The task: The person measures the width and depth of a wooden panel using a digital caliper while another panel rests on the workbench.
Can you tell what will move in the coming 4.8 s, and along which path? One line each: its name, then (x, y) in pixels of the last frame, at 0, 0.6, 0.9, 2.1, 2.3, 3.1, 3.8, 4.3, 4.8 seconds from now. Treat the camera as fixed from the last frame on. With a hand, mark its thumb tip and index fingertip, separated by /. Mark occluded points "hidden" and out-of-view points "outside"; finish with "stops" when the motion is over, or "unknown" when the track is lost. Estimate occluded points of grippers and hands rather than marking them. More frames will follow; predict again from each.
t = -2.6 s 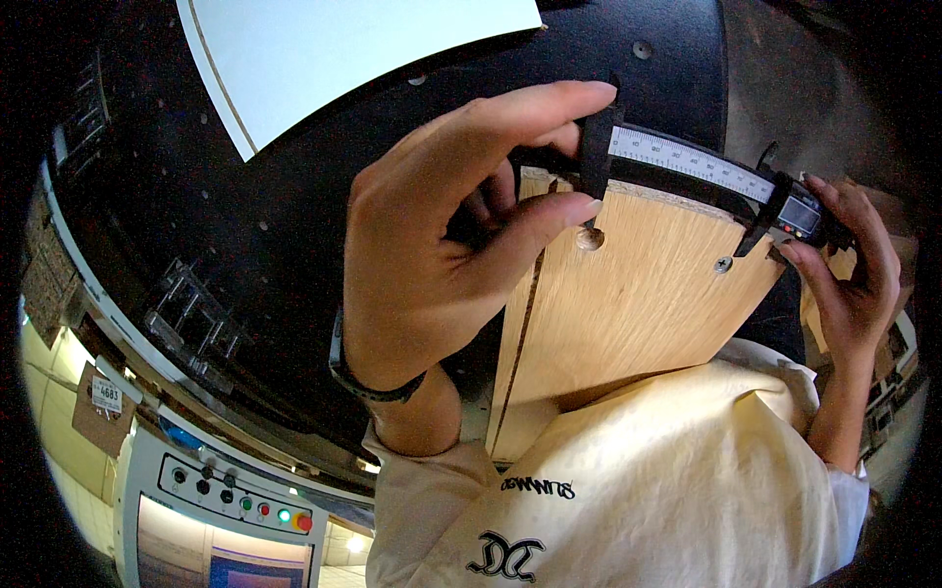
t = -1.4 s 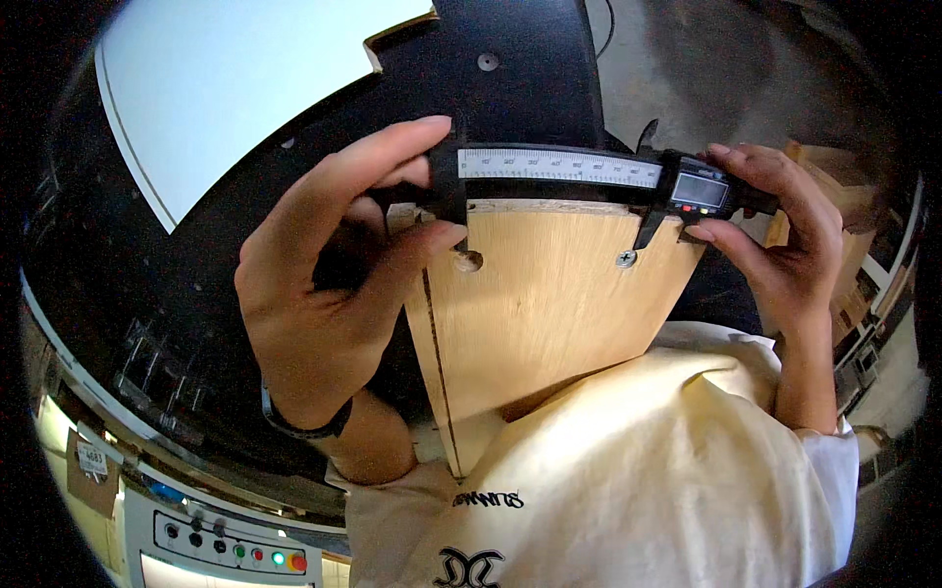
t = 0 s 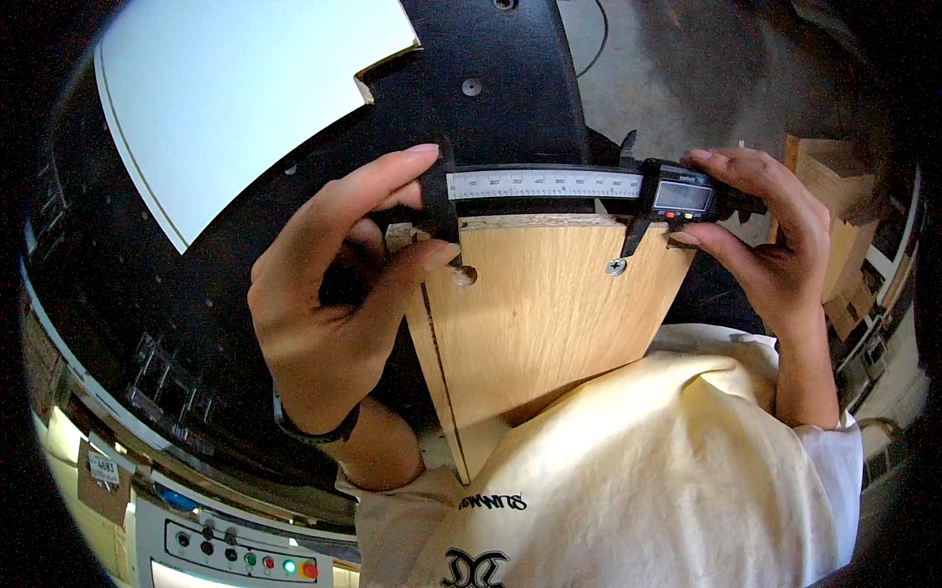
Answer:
left hand: (436, 256)/(408, 157) (426, 262)/(399, 160) (422, 262)/(394, 160) (422, 262)/(387, 159) (426, 259)/(396, 154) (439, 256)/(414, 153) (450, 247)/(435, 147) stops

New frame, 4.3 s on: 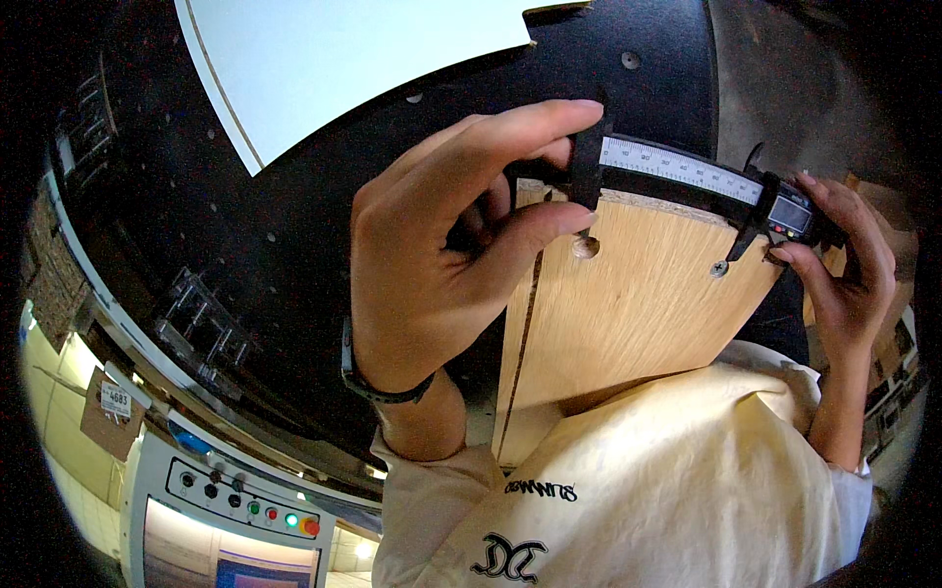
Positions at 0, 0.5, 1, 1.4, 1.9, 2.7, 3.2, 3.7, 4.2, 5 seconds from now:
black digital caliper: (705, 175) (705, 175) (705, 176) (707, 176) (701, 181) (697, 183) (706, 178) (707, 175) (740, 151) (653, 182)
left hand: (558, 221)/(573, 111) (558, 223)/(574, 112) (559, 222)/(576, 115) (561, 224)/(582, 115) (561, 228)/(553, 113) (539, 227)/(537, 116) (564, 216)/(575, 116) (560, 213)/(579, 115) (545, 186)/(549, 76) (492, 188)/(470, 141)
right hand: (783, 256)/(808, 186) (783, 256)/(809, 188) (784, 259)/(810, 188) (786, 259)/(813, 191) (777, 256)/(804, 192) (774, 258)/(800, 190) (783, 256)/(810, 192) (783, 253)/(811, 188) (807, 249)/(839, 176) (732, 266)/(755, 183)

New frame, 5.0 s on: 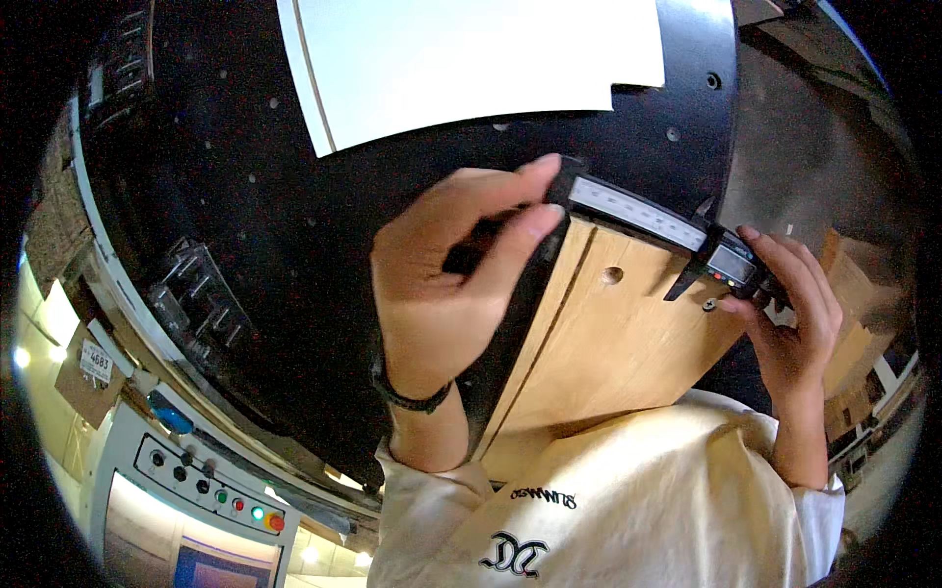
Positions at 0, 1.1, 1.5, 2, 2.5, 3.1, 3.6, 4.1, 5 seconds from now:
black digital caliper: (673, 229) (668, 178) (667, 173) (669, 176) (651, 174) (657, 177) (658, 178) (662, 179) (667, 180)
left hand: (542, 216)/(537, 173) (532, 204)/(528, 145) (529, 201)/(519, 142) (538, 206)/(536, 149) (517, 207)/(500, 132) (522, 213)/(530, 148) (523, 218)/(533, 150) (532, 214)/(537, 153) (541, 213)/(542, 153)
right hand: (723, 304)/(750, 237) (711, 250)/(742, 180) (710, 244)/(739, 175) (706, 240)/(732, 171) (700, 254)/(729, 170) (696, 257)/(728, 170) (698, 254)/(732, 170) (705, 250)/(735, 169) (715, 247)/(738, 174)

